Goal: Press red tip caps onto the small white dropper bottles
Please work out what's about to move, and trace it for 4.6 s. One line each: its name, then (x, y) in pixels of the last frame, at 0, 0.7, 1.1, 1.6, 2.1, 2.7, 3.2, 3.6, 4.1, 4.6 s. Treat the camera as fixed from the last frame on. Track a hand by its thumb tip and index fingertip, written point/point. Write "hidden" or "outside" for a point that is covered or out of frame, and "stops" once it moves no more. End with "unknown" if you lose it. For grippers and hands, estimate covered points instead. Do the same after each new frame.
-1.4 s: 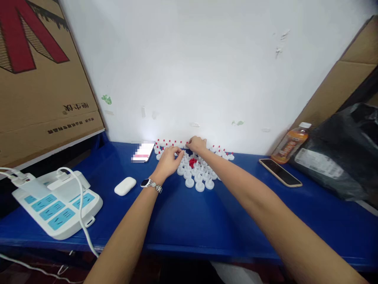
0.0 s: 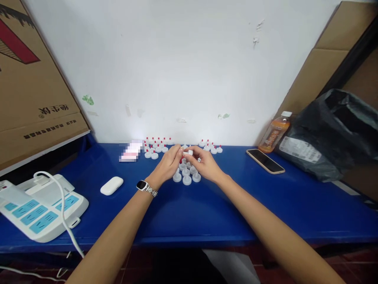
small white dropper bottle: (188, 152) (192, 148) (203, 144) (193, 148) (198, 148) (183, 145) (177, 147) stops
small white dropper bottle: hidden hidden hidden hidden hidden hidden hidden (184, 148) (184, 148) (198, 144)
left hand: (183, 150)/(180, 158) (187, 141)/(182, 154) (175, 133)/(173, 145) (189, 144)/(183, 155) (181, 147)/(179, 149) (172, 148)/(172, 154) (169, 150)/(171, 155) (174, 151)/(173, 157) (175, 152)/(174, 158) (179, 155)/(178, 158)
right hand: (185, 156)/(183, 153) (190, 153)/(187, 146) (197, 144)/(196, 147) (189, 151)/(187, 151) (195, 149)/(194, 149) (184, 141)/(184, 142) (177, 143)/(177, 143) (184, 155)/(187, 156) (188, 150)/(189, 150) (201, 141)/(201, 142)

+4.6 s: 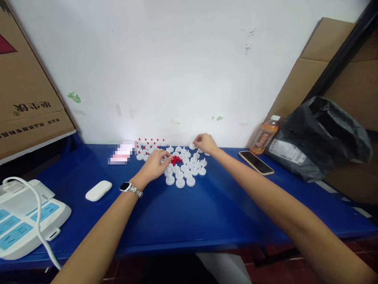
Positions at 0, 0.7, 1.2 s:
left hand: (172, 157)/(172, 160) (147, 153)/(148, 153) (150, 151)/(151, 152)
right hand: (195, 143)/(195, 144) (169, 146)/(171, 147) (156, 146)/(159, 147)

